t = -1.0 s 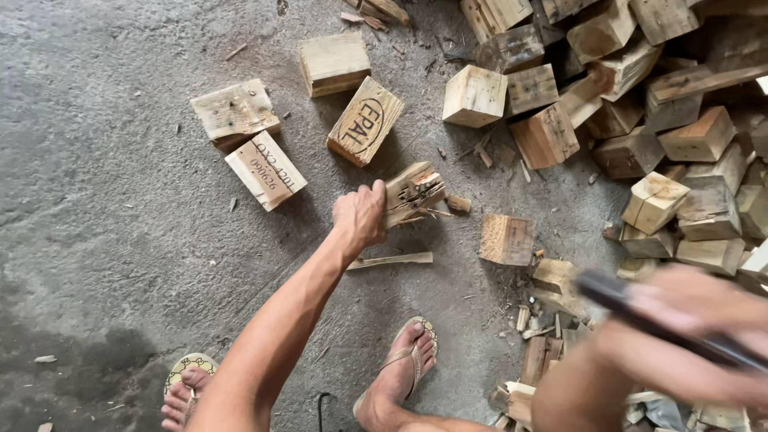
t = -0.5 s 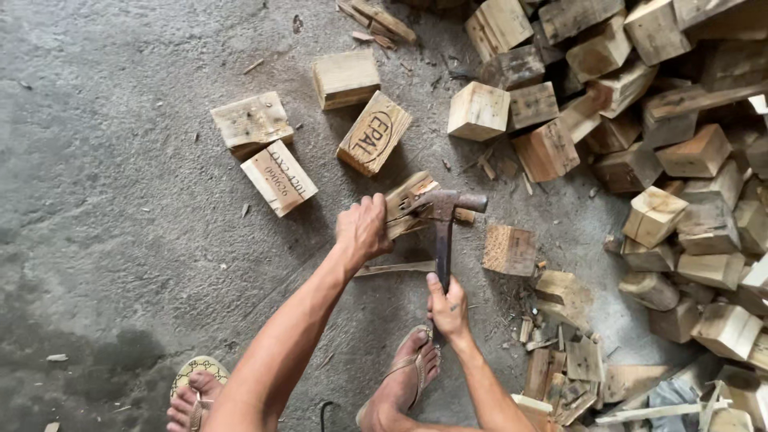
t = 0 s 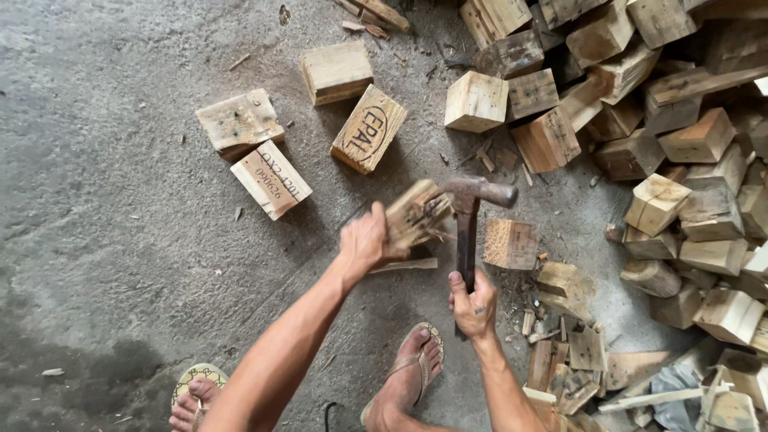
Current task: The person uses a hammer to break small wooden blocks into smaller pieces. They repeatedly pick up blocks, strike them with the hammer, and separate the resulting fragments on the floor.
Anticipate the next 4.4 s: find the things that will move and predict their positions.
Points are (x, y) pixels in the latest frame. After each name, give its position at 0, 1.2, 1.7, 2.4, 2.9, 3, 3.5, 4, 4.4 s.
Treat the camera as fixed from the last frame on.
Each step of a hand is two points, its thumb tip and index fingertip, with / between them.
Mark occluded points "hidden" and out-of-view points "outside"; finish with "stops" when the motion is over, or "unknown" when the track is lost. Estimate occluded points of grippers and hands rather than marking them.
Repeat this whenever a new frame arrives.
claw hammer with dark handle: (467, 240) (448, 229) (673, 334) (732, 330) (499, 208) (622, 223) (433, 205) (548, 188) (429, 218)
splintered wooden block with nails: (414, 216) (391, 194) (398, 203) (404, 208) (397, 187) (395, 197) (383, 187) (385, 193) (380, 194)
left hand: (412, 256)/(383, 223) (371, 211)/(366, 209) (366, 202)/(362, 203) (376, 204)/(371, 206) (372, 195)/(368, 200) (372, 198)/(369, 203) (362, 193)/(357, 198) (352, 188)/(348, 198) (362, 189)/(356, 194)
right hand: (455, 276)/(455, 281) (447, 261)/(448, 265) (554, 284)/(549, 256) outside/(723, 326) (483, 252)/(475, 258) (561, 263)/(542, 263) (422, 233)/(431, 230) (504, 237)/(490, 242) (428, 236)/(435, 241)

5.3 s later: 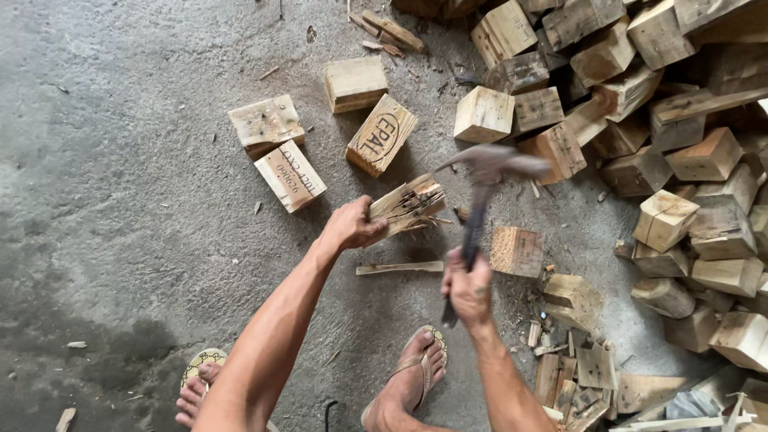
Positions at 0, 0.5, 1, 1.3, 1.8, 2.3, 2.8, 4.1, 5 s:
claw hammer with dark handle: (478, 216) (428, 226) (447, 235) (626, 282) (442, 235) (453, 278) (438, 296) (425, 334) (425, 334)
splintered wooden block with nails: (406, 206) (389, 205) (400, 206) (403, 204) (392, 186) (390, 208) (381, 221) (405, 269) (427, 263)
left hand: (385, 224)/(372, 213) (386, 235)/(370, 211) (388, 235)/(371, 217) (387, 233)/(371, 213) (386, 216)/(366, 202) (376, 213)/(362, 219) (363, 221)/(355, 236) (393, 253)/(362, 265) (347, 182)/(366, 156)
right hand: (456, 251)/(450, 258) (419, 254)/(430, 255) (434, 265)/(436, 273) (516, 276)/(517, 277) (421, 271)/(430, 270) (493, 340)/(451, 319) (429, 363)/(431, 336) (421, 284)/(433, 232) (474, 283)/(462, 245)

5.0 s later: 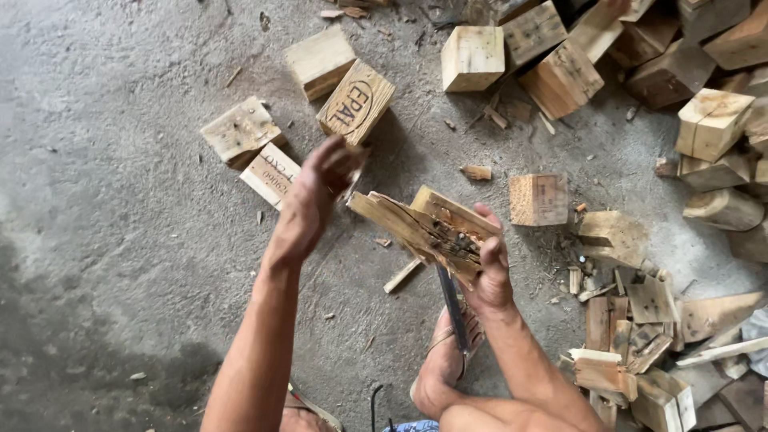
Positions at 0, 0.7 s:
splintered wooden block with nails: (438, 233) (403, 248)
left hand: (325, 173)/(345, 136) (295, 169)/(308, 209)
right hand: (489, 245)/(474, 205) (391, 293)/(450, 223)

